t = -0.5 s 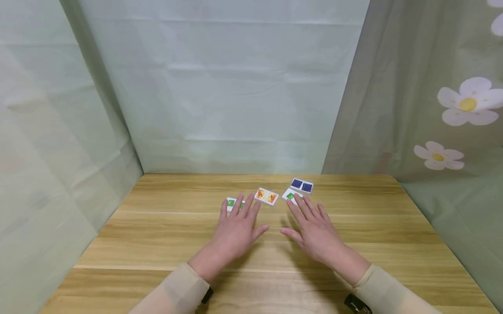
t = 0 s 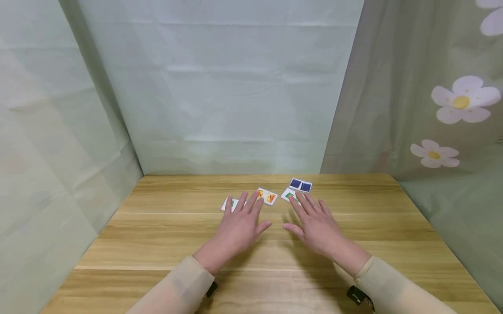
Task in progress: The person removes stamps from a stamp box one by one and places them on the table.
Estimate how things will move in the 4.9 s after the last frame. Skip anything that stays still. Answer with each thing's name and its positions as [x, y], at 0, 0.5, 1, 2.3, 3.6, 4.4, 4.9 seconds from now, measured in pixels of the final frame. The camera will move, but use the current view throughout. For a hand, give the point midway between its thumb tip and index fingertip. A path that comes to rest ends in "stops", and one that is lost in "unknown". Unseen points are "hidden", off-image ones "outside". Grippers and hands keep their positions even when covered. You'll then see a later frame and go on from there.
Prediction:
white stamp box with two green stamps: [293, 198] [293, 198] [293, 198] [294, 197] [294, 199] [291, 206] [288, 212]
left hand: [258, 211] [265, 207] [272, 205] [281, 201] [282, 207] [279, 218] [277, 227]

